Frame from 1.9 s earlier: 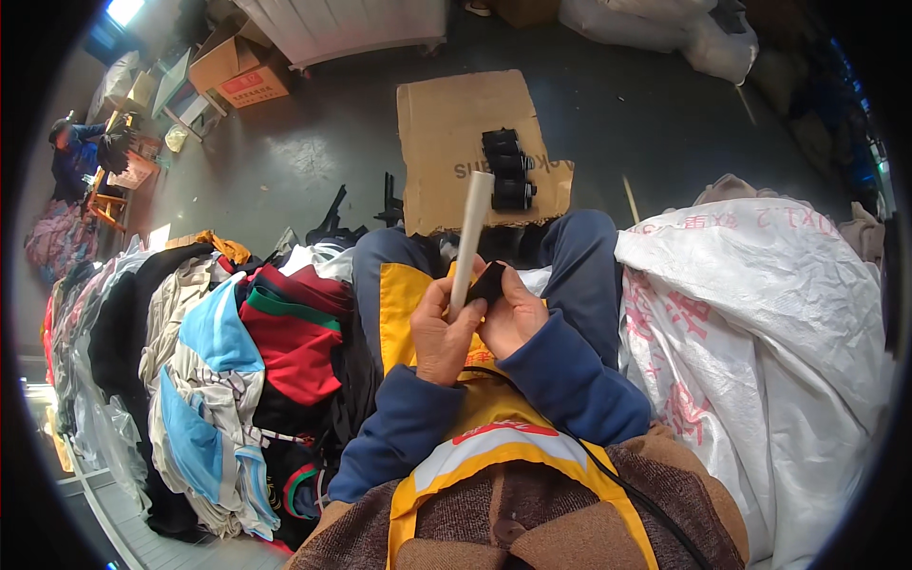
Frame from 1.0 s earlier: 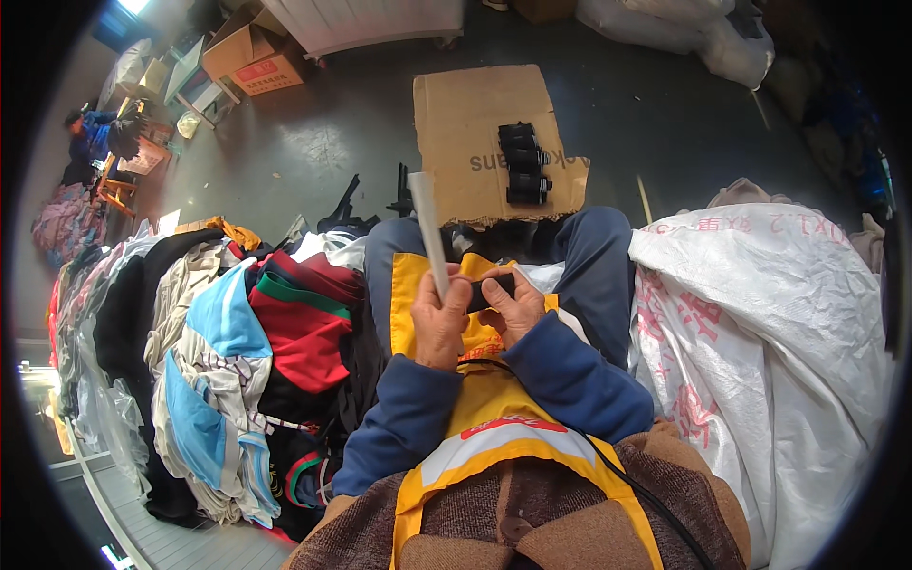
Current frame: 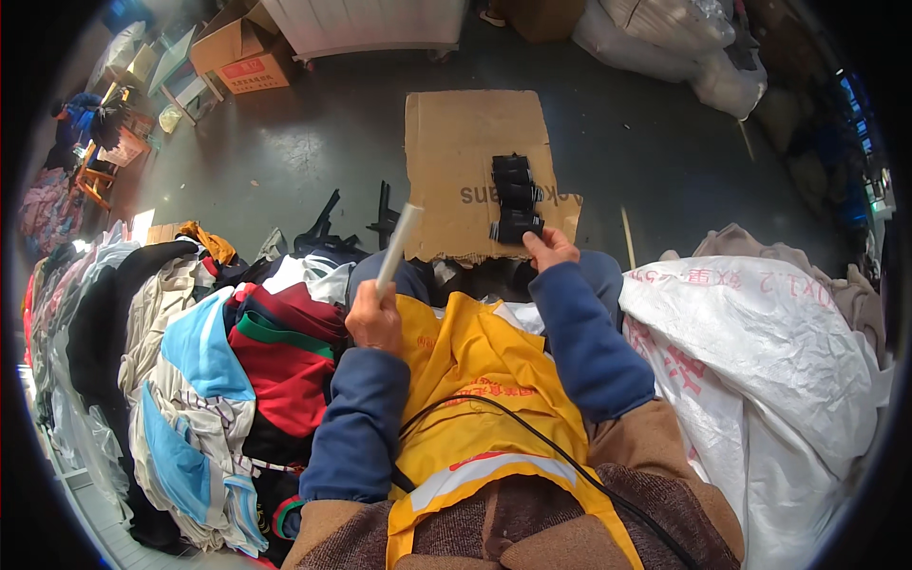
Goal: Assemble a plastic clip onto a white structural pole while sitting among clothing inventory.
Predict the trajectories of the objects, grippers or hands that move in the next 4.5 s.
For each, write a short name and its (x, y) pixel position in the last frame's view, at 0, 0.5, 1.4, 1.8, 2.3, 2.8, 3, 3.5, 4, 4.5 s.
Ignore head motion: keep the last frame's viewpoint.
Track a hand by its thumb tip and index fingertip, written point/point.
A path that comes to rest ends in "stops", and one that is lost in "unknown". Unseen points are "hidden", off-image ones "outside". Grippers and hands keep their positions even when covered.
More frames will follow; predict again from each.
white plastic tube: (395, 254) (422, 279) (429, 266) hidden hidden hidden hidden (711, 375) (592, 351) (497, 329)
rolled black fabric strip: (519, 231) (527, 212) (518, 219) (517, 205) (518, 222) stops
left hand: (390, 285)/(381, 291) (396, 296)/(394, 292) (401, 288)/(397, 284) (645, 344)/(643, 336) (600, 341)/(592, 343) (650, 408)/(645, 406) (673, 389)/(664, 385) (666, 448)/(691, 424) (736, 435)/(729, 434) (483, 373)/(478, 366)
right hand: (523, 231)/(528, 229) (538, 212)/(544, 211) (513, 249)/(515, 237) (483, 230)/(482, 218) (487, 278)/(485, 267) (529, 230)/(534, 219) (610, 178)/(618, 172) (675, 136)/(676, 139) (570, 146)/(559, 128) (469, 349)/(456, 353)

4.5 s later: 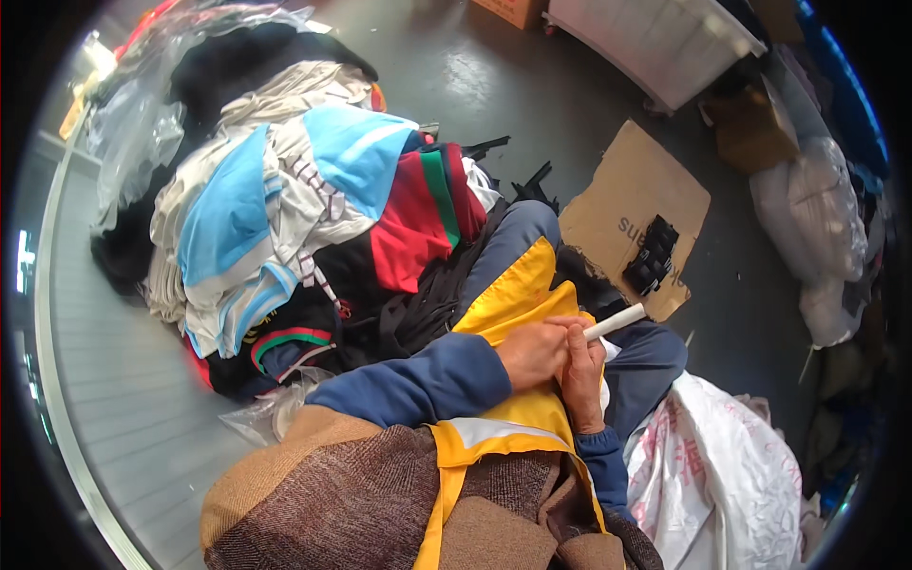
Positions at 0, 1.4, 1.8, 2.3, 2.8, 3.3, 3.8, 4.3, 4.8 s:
white plastic tube: (603, 328) (581, 336) (588, 357) (606, 344) (601, 358) (611, 355) stops
long black fabric strip: hidden (559, 339) (537, 319) (577, 346) (575, 328) (568, 341) (566, 340) (566, 339) (554, 364)
left hand: (563, 353)/(562, 345) (555, 318)/(557, 312) (509, 315)/(509, 313) (556, 364)/(556, 358) (569, 354)/(569, 343) (553, 354)/(551, 352) (533, 326)/(541, 316) (550, 339)/(560, 326) (577, 324)/(572, 321)
right hand: (576, 326)/(558, 323) (573, 324)/(543, 318) (595, 330)/(583, 322) (576, 327)/(554, 322) (550, 354)/(568, 313) (568, 340)/(560, 341) (563, 344)/(560, 351) (573, 340)/(575, 325) (608, 332)/(600, 329)

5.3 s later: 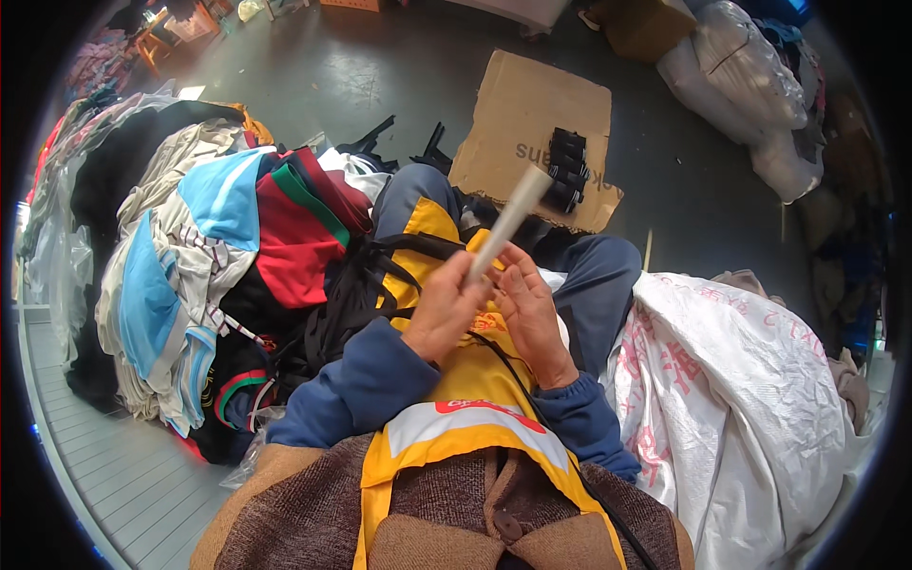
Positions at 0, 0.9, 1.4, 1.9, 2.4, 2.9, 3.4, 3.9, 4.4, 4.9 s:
white plastic tube: (496, 239) (500, 269) (427, 219) (427, 226) (424, 237) (405, 234) (378, 236) (419, 254) (480, 283) (480, 287)
long black fabric strip: (481, 312) (493, 302) (458, 275) (465, 280) (469, 283) (466, 279) (484, 276) (478, 279) (483, 294) (483, 284)
left hand: (489, 278)/(490, 262) (484, 327)/(477, 316) (461, 252)/(453, 255) (465, 265)/(443, 266) (465, 272)/(448, 269) (455, 264)/(436, 258) (383, 223)/(409, 248) (441, 239)/(452, 252) (463, 272)/(456, 210) (474, 292)/(465, 280)
right hand: (514, 263)/(496, 252) (504, 256)/(500, 257) (488, 267)/(484, 262) (478, 280)/(475, 272) (477, 279)/(472, 265) (475, 278)/(482, 274) (498, 264)/(496, 255) (481, 279)/(486, 255) (485, 284)/(491, 264) (493, 279)/(500, 259)

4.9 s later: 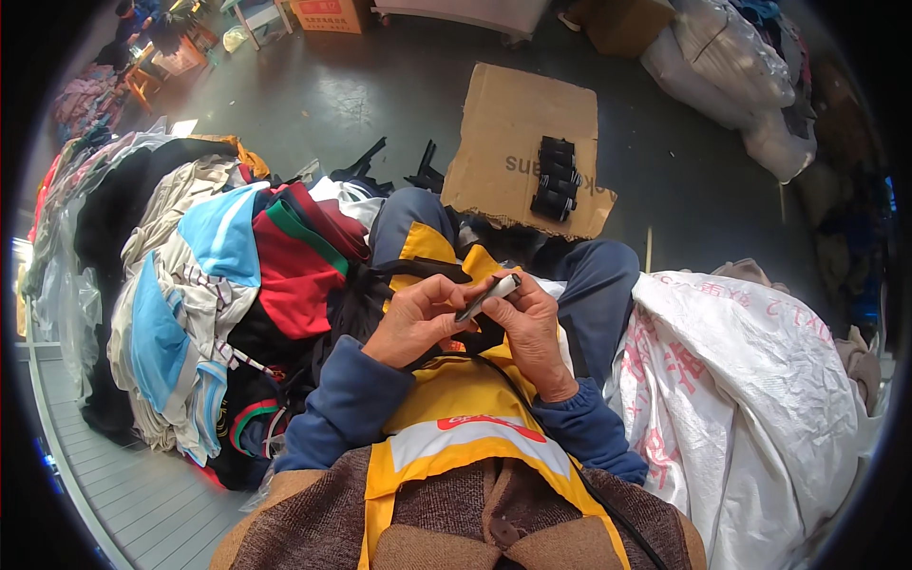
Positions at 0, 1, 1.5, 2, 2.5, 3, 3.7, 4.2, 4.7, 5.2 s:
white plastic tube: (475, 306) (459, 312) (433, 282) (421, 280) (415, 282) (415, 285) (427, 283) (430, 267) (473, 260) (453, 263)
long black fabric strip: (477, 304) (489, 301) (487, 286) (484, 286) (478, 292) (473, 294) (496, 287) (507, 281) (560, 279) (530, 280)
left hand: (468, 312)/(459, 301) (475, 316)/(460, 304) (461, 289)/(442, 270) (470, 297)/(464, 274) (460, 297)/(458, 279) (459, 297)/(461, 274) (480, 293)/(477, 268) (483, 274)/(480, 254) (540, 288)/(534, 252) (511, 271)/(503, 256)
right hand: (486, 298)/(491, 278) (508, 292)/(528, 250) (500, 291)/(508, 275) (498, 292)/(505, 274) (489, 303)/(501, 283) (495, 302)/(502, 293) (507, 284)/(497, 272) (521, 287)/(519, 265) (586, 282)/(575, 264) (546, 274)/(543, 264)

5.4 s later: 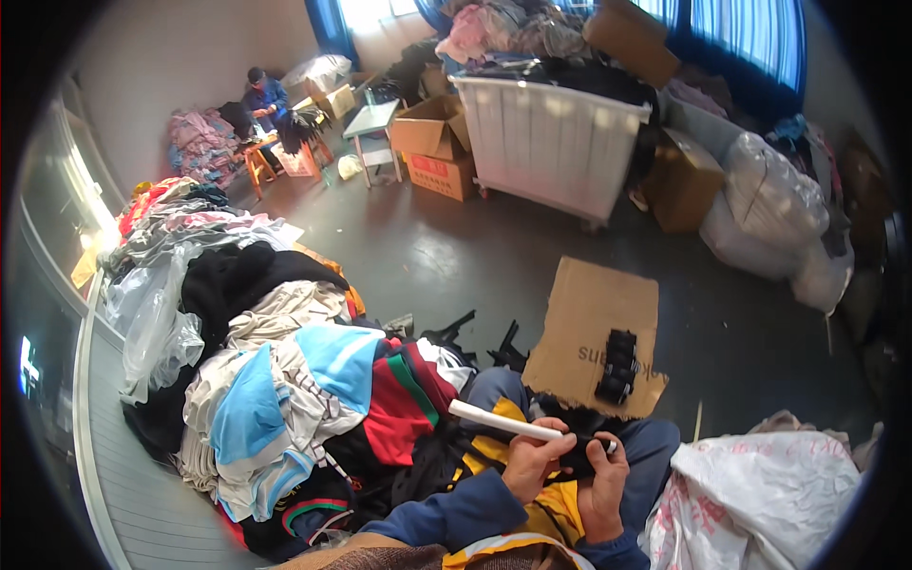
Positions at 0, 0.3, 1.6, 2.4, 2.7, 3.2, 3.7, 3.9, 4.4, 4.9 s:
white plastic tube: (532, 430) (536, 430) (552, 428) (538, 425) (538, 429) (538, 428) (529, 429) (526, 431) (529, 431) (508, 429)
long black fabric strip: (583, 449) (585, 442) (599, 447) (584, 443) (585, 441) (584, 438) (573, 445) (575, 444) (577, 445) (557, 439)
left hand: (571, 439)/(566, 427) (573, 447)/(572, 429) (593, 445)/(591, 430) (578, 438)/(575, 425) (576, 446)/(574, 435) (575, 437)/(576, 432) (568, 436)/(568, 431) (573, 441)/(571, 431) (565, 440)/(563, 430) (551, 439)/(548, 424)
right hand: (595, 442)/(600, 434) (593, 439)/(604, 429) (610, 440)/(603, 437) (596, 440)/(595, 430) (598, 439)/(597, 430) (598, 439)/(606, 427) (586, 438)/(583, 431) (589, 437)/(579, 436) (595, 441)/(592, 434) (586, 435)/(583, 420)

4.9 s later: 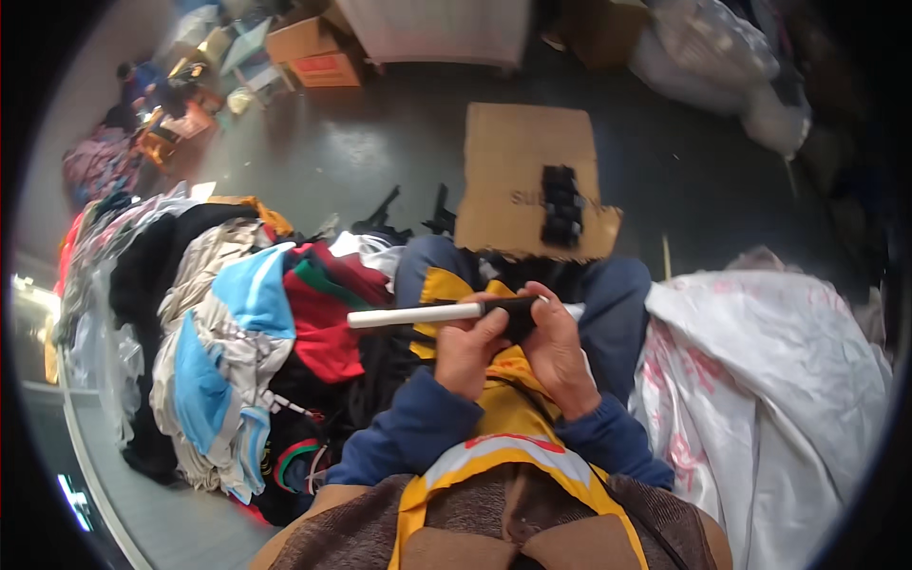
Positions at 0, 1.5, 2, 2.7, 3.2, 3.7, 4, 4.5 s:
white plastic tube: (447, 312) (456, 318) (460, 314) (466, 307) (460, 325) (464, 311) (462, 324) (519, 324)
long black fabric strip: (509, 312) (519, 323) (521, 319) (523, 320) (519, 320) (522, 318) (521, 327) (577, 353)
left hand: (501, 313)/(493, 296) (510, 326)/(500, 303) (502, 323)/(506, 316) (510, 326)/(503, 301) (511, 332)/(509, 313) (499, 319)/(497, 304) (503, 329)/(496, 308) (566, 361)/(565, 339)
right hand: (540, 302)/(534, 283) (533, 315)/(525, 305) (534, 316)/(536, 301) (530, 319)/(531, 302) (531, 315)/(526, 309) (529, 318)/(537, 299) (527, 320)/(526, 313) (584, 357)/(582, 343)

